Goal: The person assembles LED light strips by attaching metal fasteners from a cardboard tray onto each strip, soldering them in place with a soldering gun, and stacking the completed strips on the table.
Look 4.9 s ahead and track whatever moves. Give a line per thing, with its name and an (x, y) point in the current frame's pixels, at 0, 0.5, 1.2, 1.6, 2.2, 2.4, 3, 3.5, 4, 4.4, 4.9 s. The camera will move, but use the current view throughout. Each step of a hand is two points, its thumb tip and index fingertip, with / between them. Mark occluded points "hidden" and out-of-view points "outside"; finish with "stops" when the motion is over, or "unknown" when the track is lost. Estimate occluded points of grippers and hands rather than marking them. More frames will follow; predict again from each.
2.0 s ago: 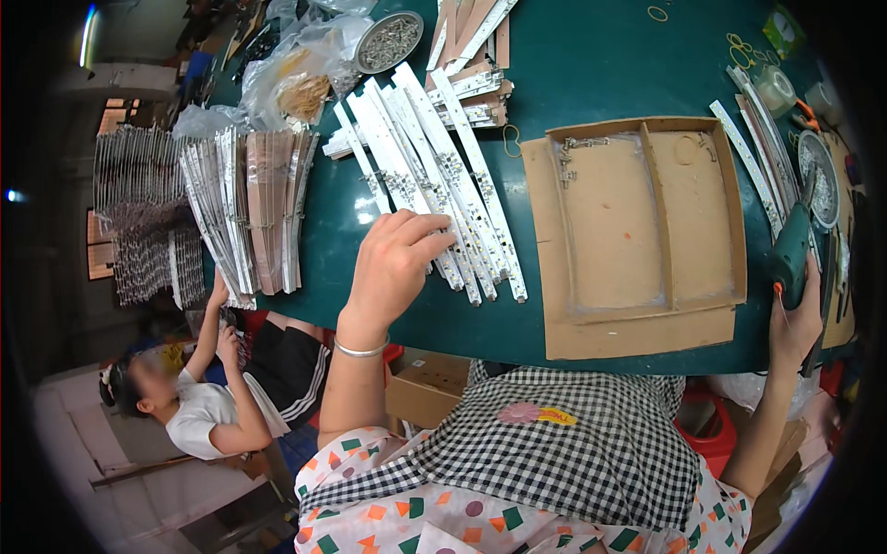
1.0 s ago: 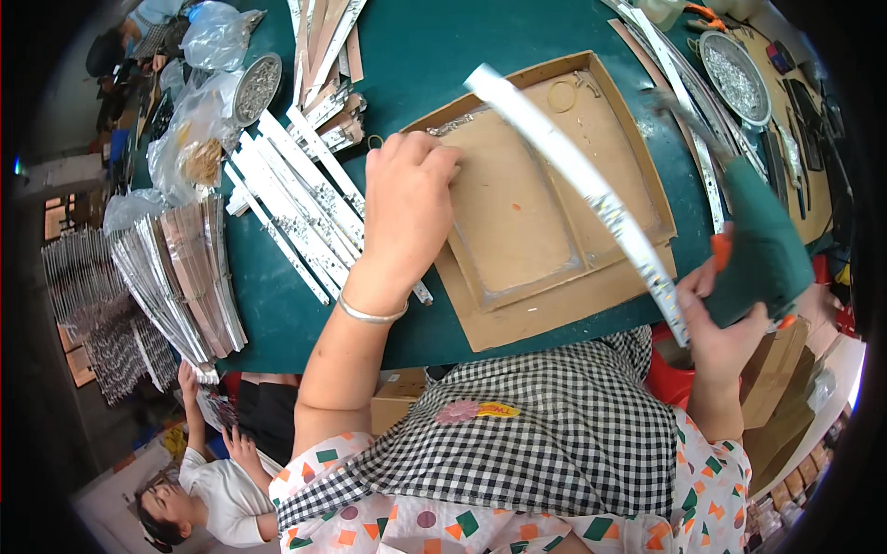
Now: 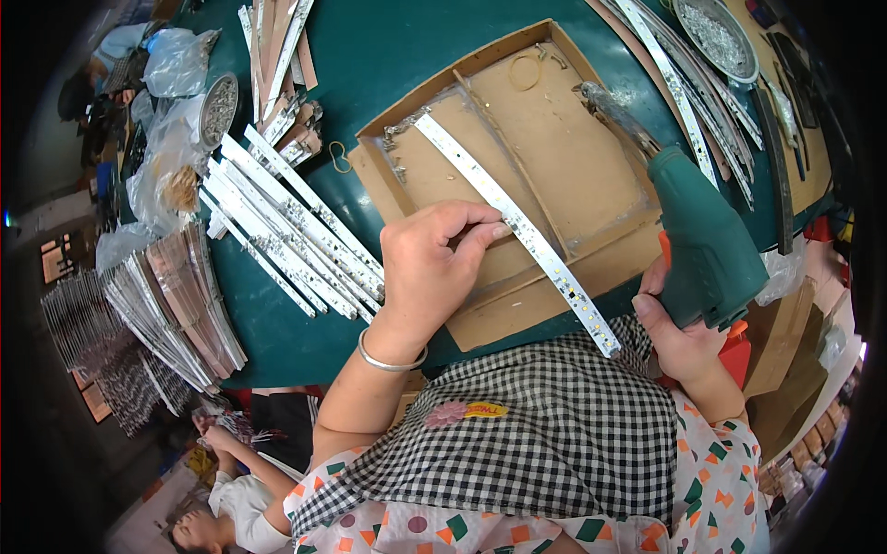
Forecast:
green soldering gun: (697, 222) (702, 220) (708, 211) (611, 179) (620, 174) (674, 166) (696, 208) (688, 252) (689, 252) (713, 240) (797, 188)
small metal fastener: (506, 222) (478, 196) (514, 163) (567, 282) (534, 264) (507, 233) (507, 224) (509, 221) (509, 222) (510, 224) hidden
left hand: (492, 226)/(488, 214) (466, 201)/(464, 192) (499, 171)/(502, 156) (553, 288)/(554, 282) (518, 266)/(516, 261) (495, 240)/(493, 230) (496, 227)/(496, 219) (497, 230)/(497, 224) (494, 230)/(498, 225) (495, 231)/(499, 227) (529, 294)/(542, 265)
right hand: (636, 298)/(651, 278) (639, 295)/(653, 277) (648, 283)/(664, 258) (580, 283)/(593, 235) (588, 264)/(597, 211) (623, 260)/(641, 222) (646, 314)/(669, 227) (666, 342)/(672, 280) (666, 335)/(673, 277) (678, 338)/(684, 264) (731, 264)/(757, 179)

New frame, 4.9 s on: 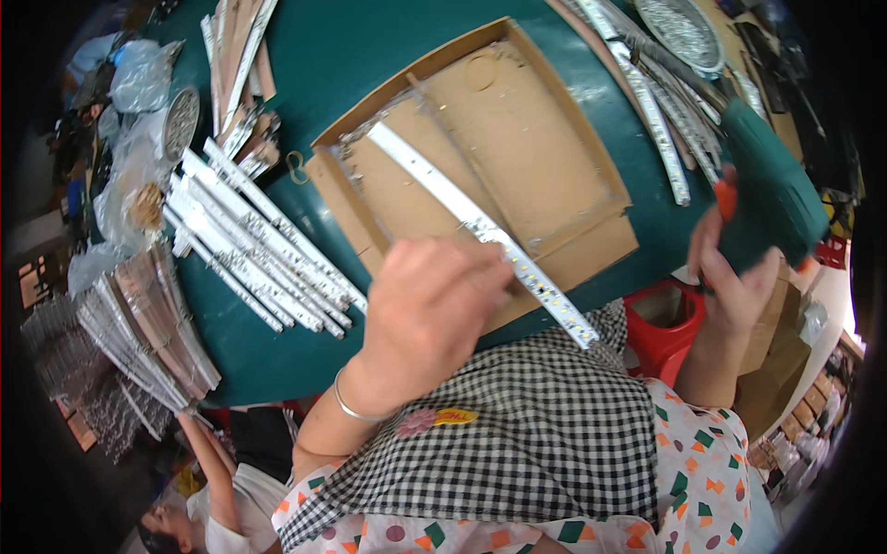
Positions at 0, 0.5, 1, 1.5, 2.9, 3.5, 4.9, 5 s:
green soldering gun: (765, 173) (690, 123) (734, 173) (598, 243) (577, 178) (646, 187) (655, 238) (653, 245)
white LED strip: (485, 229) (359, 205) (235, 255) hidden hidden hidden hidden hidden
white LED strip: hidden hidden (556, 108) (473, 211) (478, 227) stops
small metal fastener: hidden hidden hidden hidden (518, 274) (463, 223) stops
left hand: (491, 298)/(502, 268) (425, 349)/(445, 309) (279, 314)/(290, 297) (355, 181)/(352, 175) (511, 293)/(508, 262) (448, 227)/(446, 219) (452, 233)/(452, 231) (452, 233)/(452, 231)
right hand: (699, 254)/(723, 167) (680, 158)/(709, 122) (658, 249)/(692, 178) (559, 327)/(577, 286) (524, 287)/(532, 238) (586, 284)/(600, 220) (634, 330)/(639, 285) (635, 331)/(639, 289)

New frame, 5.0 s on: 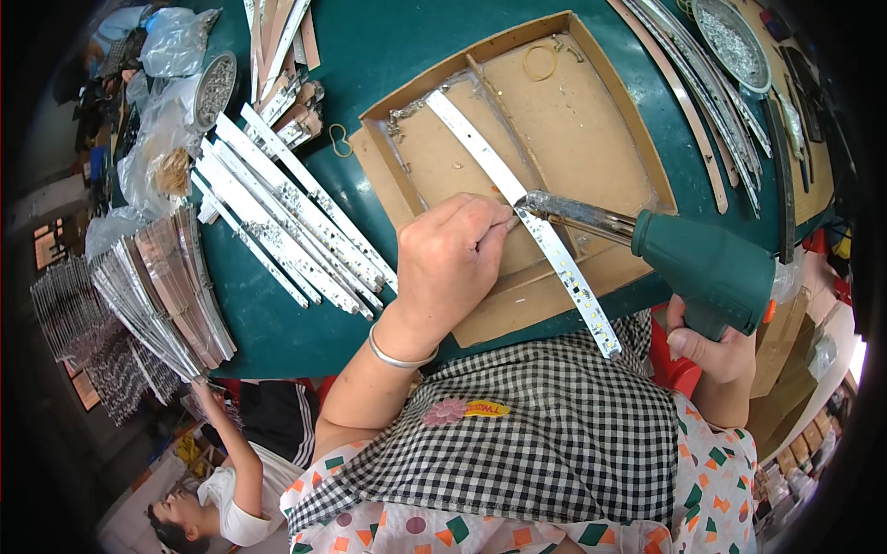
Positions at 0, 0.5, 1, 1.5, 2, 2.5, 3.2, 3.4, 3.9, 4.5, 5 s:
green soldering gun: (696, 256) (755, 225) (732, 135) (769, 149) (702, 217) (686, 224) (642, 152) (642, 153) (677, 165) (699, 182) (705, 188)
white LED strip: (531, 217) (531, 217) (517, 213) (286, 220) hidden hidden hidden hidden hidden hidden hidden
white LED strip: hidden hidden hidden (680, 62) (555, 198) (530, 219) stops
small metal fastener: hidden hidden hidden hidden hidden hidden (575, 250) (580, 264) (533, 245) (510, 217) (511, 216)
left hand: (499, 220)/(502, 217) (506, 220)/(507, 215) (558, 332)/(583, 306) (344, 290)/(356, 274) (391, 186)/(400, 176) (414, 168)/(416, 161) (567, 269)/(558, 234) (569, 279)/(571, 250) (525, 252)/(513, 242) (497, 219)/(492, 214) (499, 219)/(496, 212)
right hand: (670, 340)/(677, 299) (714, 324)/(722, 226) (710, 171)/(746, 139) (737, 186)/(760, 154) (640, 288)/(663, 246) (626, 297)/(639, 270) (587, 263)/(602, 228) (589, 262)/(598, 239) (610, 268)/(624, 225) (639, 276)/(649, 244) (646, 283)/(658, 244)

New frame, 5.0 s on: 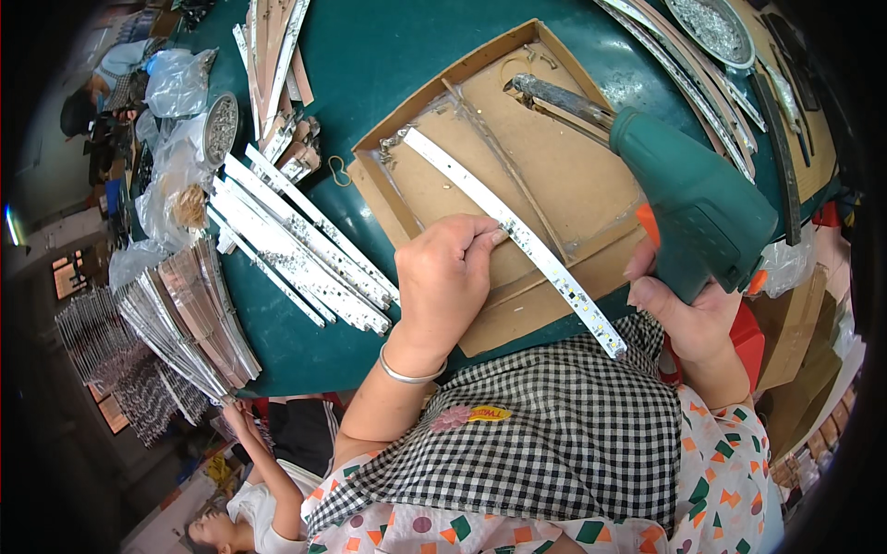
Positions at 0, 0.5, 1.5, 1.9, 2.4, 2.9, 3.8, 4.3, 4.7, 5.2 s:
green soldering gun: (687, 180) (705, 187) (684, 251) (686, 247) (691, 244) (770, 200) (735, 99) (721, 90) (714, 101) (681, 124)
white LED strip: (518, 233) (518, 233) (518, 233) (518, 233) (518, 233) (518, 233) (360, 229) (282, 259) hidden hidden
right hand: (635, 284)/(644, 243) (650, 288)/(663, 224) (669, 333)/(675, 307) (670, 328)/(677, 285) (669, 335)/(672, 279) (733, 303)/(727, 200) (735, 136)/(754, 95) (730, 131)/(743, 89) (724, 143)/(735, 94) (684, 172)/(706, 117)

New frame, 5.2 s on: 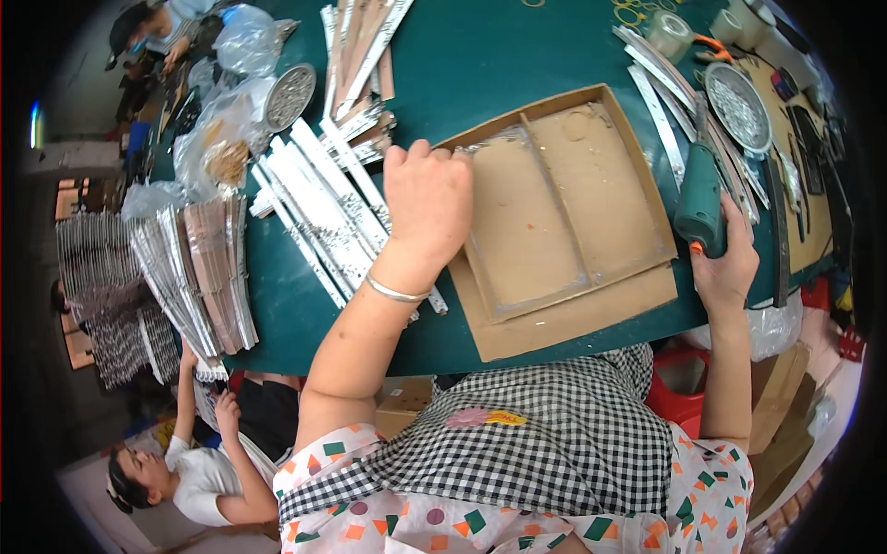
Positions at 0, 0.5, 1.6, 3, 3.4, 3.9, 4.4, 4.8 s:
green soldering gun: (700, 194) (711, 264) (687, 218) (690, 192) (695, 198) (618, 184) (609, 210) (682, 216)
white LED strip: (675, 155) (623, 241) (566, 250) stops
small metal fastener: hidden hidden hidden hidden hidden (581, 264) (582, 285) (546, 250)
left hand: (451, 174)/(455, 170) (465, 197)/(470, 187) (475, 201)/(486, 189) (458, 175)/(460, 180) (468, 184)/(474, 182) (552, 273)/(560, 225) (569, 296)/(574, 286) (537, 254)/(538, 246)
right hand: (695, 235)/(722, 190) (659, 321)/(680, 275) (655, 288)/(676, 249) (656, 263)/(674, 216) (654, 271)/(673, 227) (593, 270)/(605, 232) (585, 289)/(601, 246) (638, 285)/(656, 255)

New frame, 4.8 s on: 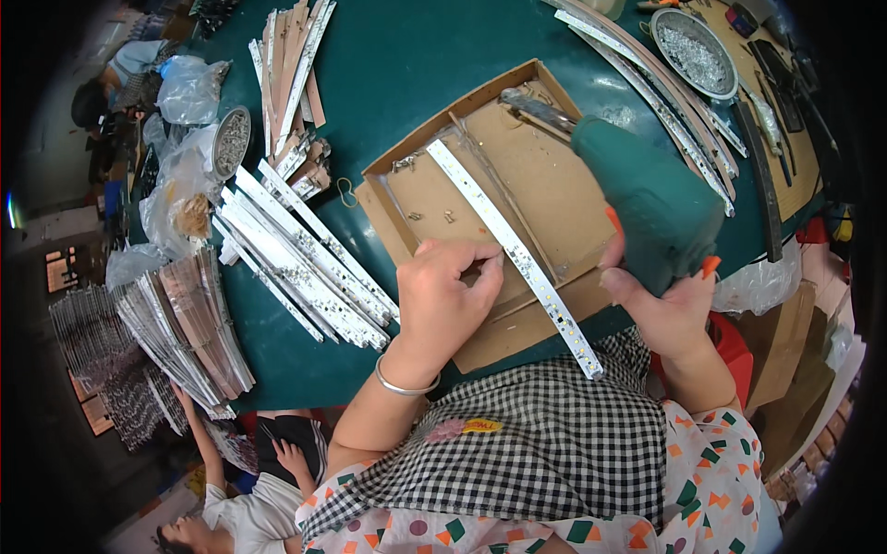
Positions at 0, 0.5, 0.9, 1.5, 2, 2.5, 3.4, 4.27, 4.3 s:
green soldering gun: (643, 191) (667, 223) (690, 243) (706, 255) (683, 280) (687, 275) (765, 229) (721, 122) (722, 122)
white LED strip: (517, 251) (517, 251) (517, 251) (517, 251) (517, 251) (517, 251) (517, 251) (325, 266) (313, 268)
left hand: (493, 258)/(492, 251) (499, 256)/(501, 245) (502, 253)/(506, 248) (502, 251)/(507, 245) (500, 251)/(502, 244) (501, 252)/(505, 243) (496, 256)/(497, 241) (397, 335)/(406, 314) (374, 327)/(383, 310)
right hand: (605, 277)/(619, 241) (628, 308)/(647, 255) (647, 330)/(655, 304) (667, 343)/(675, 299) (657, 360)/(666, 312) (661, 355)/(667, 317) (720, 315)/(725, 225) (725, 160)/(742, 120) (726, 156)/(743, 118)

